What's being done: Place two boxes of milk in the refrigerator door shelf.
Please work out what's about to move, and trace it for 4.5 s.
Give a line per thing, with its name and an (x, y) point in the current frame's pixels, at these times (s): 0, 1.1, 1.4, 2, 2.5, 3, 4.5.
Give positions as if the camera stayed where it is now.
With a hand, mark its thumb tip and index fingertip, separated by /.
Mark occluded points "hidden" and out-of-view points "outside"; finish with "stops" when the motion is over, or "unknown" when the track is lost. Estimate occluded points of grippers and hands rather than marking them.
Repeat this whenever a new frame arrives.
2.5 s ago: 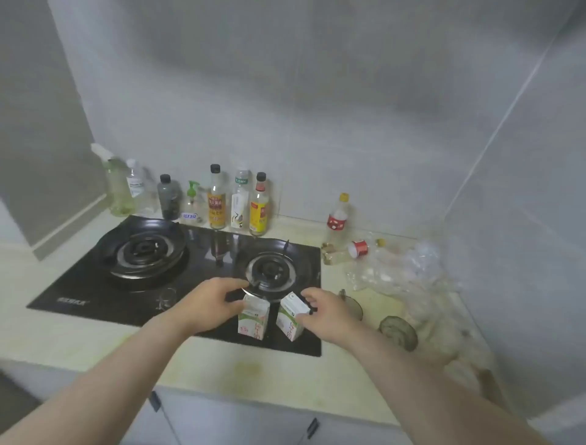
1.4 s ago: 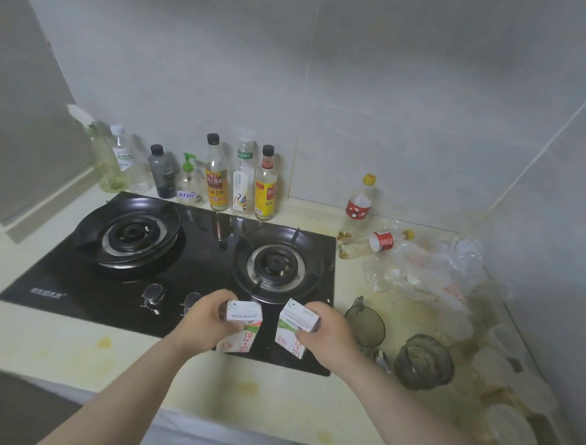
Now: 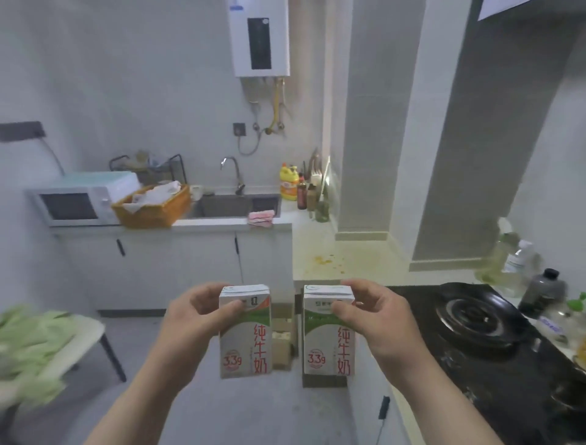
white and green milk carton: (329, 331) outside outside hidden hidden hidden outside
right hand: (333, 306)/(332, 286) outside outside unknown

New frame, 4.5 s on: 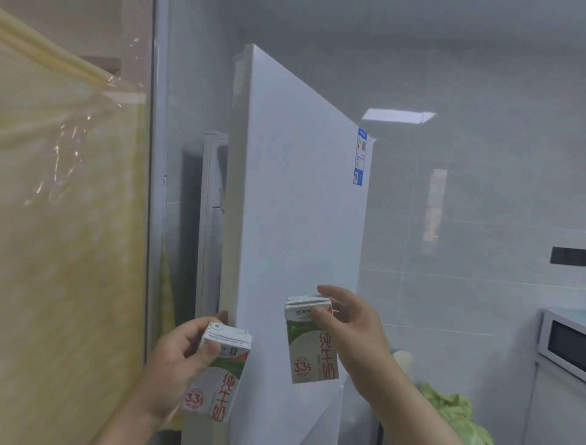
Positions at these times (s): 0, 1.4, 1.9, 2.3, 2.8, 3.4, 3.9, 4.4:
white and green milk carton: (218, 372) (296, 366) (349, 364) (389, 361) (356, 345) (310, 288) (323, 281) (348, 275)
white and green milk carton: (311, 339) (454, 437) outside outside (506, 408) (352, 309) (357, 294) (375, 292)
white refrigerator door: (298, 266) (384, 274) (414, 279) (426, 281) (445, 278) stops
left hand: (227, 353)/(230, 321) (305, 351)/(312, 316) (348, 316)/(353, 309) (380, 319)/(385, 315) (346, 305)/(353, 301) (308, 265)/(315, 265) (323, 260)/(329, 259) (347, 257)/(349, 252)
right hand: (312, 310)/(315, 290) (405, 334)/(409, 282) (485, 342)/(500, 291) (555, 343)/(564, 346) (512, 366)/(499, 351) (366, 294)/(370, 283) (370, 279)/(391, 263) (388, 281)/(396, 271)

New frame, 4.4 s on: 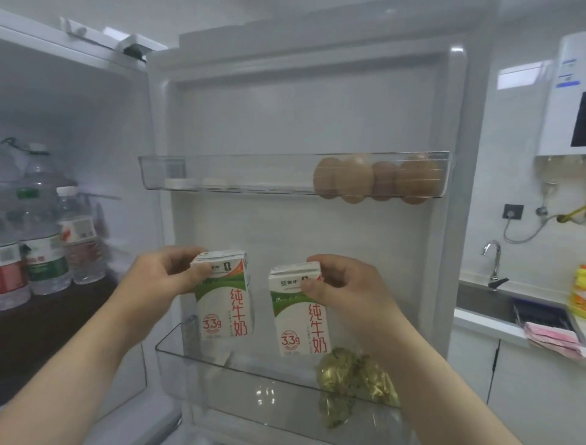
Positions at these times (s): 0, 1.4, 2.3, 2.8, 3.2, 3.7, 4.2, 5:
white and green milk carton: (223, 295) (212, 334) (209, 340) (215, 336) (216, 331) (216, 334) (253, 338) (354, 347)
white and green milk carton: (299, 310) (274, 345) (278, 355) (275, 350) (277, 346) (283, 342) stops
white refrigerator door: (311, 239) (311, 239) (311, 239) (311, 239) (311, 239) (311, 239) (311, 239) (295, 254)
left hand: (211, 263)/(213, 253) (225, 324)/(230, 317) (229, 333)/(238, 319) (235, 327)/(244, 321) (238, 324)/(244, 320) (233, 318)/(242, 304) (300, 330)/(303, 311) (423, 398)/(412, 355)
right hand: (301, 282)/(302, 262) (281, 330)/(285, 318) (275, 339)/(279, 334) (272, 334)/(277, 334) (274, 332)/(279, 325) (300, 309)/(296, 296) (381, 300)/(372, 290) (462, 267)/(460, 229)

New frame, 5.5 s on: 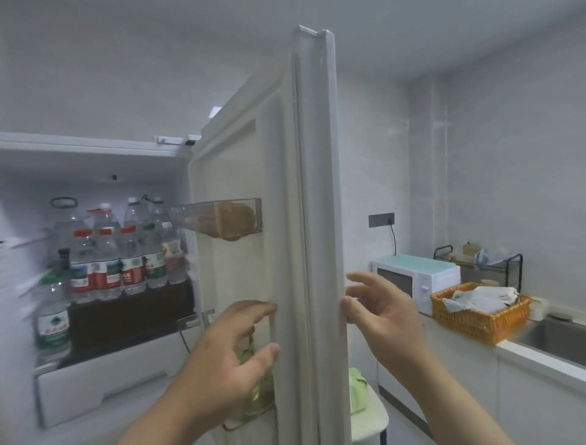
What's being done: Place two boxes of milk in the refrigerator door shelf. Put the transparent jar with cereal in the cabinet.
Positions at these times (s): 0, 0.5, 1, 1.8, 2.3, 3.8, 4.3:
white refrigerator door: (270, 266) (173, 274) (111, 280) (98, 264) (99, 261) (80, 268) (80, 268)
left hand: (280, 344)/(287, 307) (178, 351)/(145, 293) (39, 342)/outside outside outside (117, 323)/(122, 310) (301, 352)/(311, 334)
right hand: (343, 300)/(343, 280) (234, 328)/(202, 317) (103, 300)/(94, 274) (59, 266)/(56, 248) (44, 277)/(47, 256) (211, 307)/(204, 297) (443, 380)/(434, 361)

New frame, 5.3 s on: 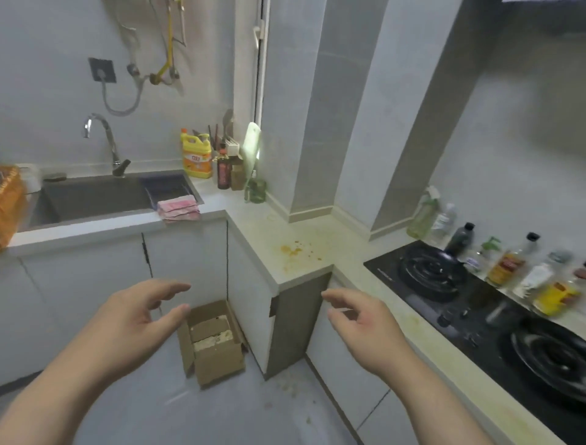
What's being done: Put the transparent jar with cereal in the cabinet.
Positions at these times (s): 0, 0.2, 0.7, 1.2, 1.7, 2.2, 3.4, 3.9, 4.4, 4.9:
left hand: (191, 308)/(194, 290) (292, 304)/(297, 286) (572, 411)/outside outside outside outside outside outside unknown
right hand: (329, 308)/(317, 292) (431, 343)/(421, 324) outside unknown

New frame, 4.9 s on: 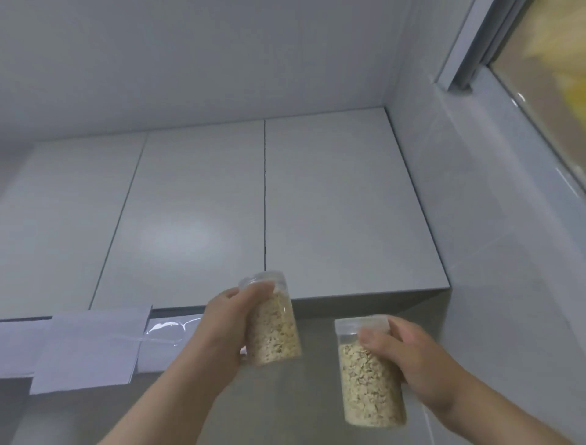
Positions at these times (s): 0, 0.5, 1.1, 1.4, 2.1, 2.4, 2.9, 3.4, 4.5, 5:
transparent jar of cereal: (270, 319) (285, 313) (284, 320) (292, 322) (290, 310) (278, 318) (277, 313) (356, 292) (407, 254) (463, 240)
transparent jar of cereal: (370, 372) (355, 313) (348, 317) (351, 320) (356, 325) (362, 321) (376, 290) (430, 197) outside outside
white cabinet door: (343, 202) (343, 202) (343, 202) (337, 213) (337, 210) (333, 201) (328, 176) (366, 118) (455, 82) (489, 80)
left hand: (277, 292)/(277, 296) (297, 286)/(287, 286) (297, 299)/(287, 295) (304, 302)/(294, 297) (293, 290)/(281, 283) (288, 304)/(277, 286) (291, 303)/(279, 268) (379, 280)/(353, 236) (432, 214)/(404, 202) (482, 196)/(452, 191)
right hand: (357, 347)/(348, 339) (339, 288)/(344, 289) (326, 300)/(338, 274) (330, 305)/(339, 272) (333, 311)/(342, 269) (337, 310)/(350, 269) (349, 286)/(353, 238) (394, 179)/(372, 141) (536, 112)/(482, 98) outside

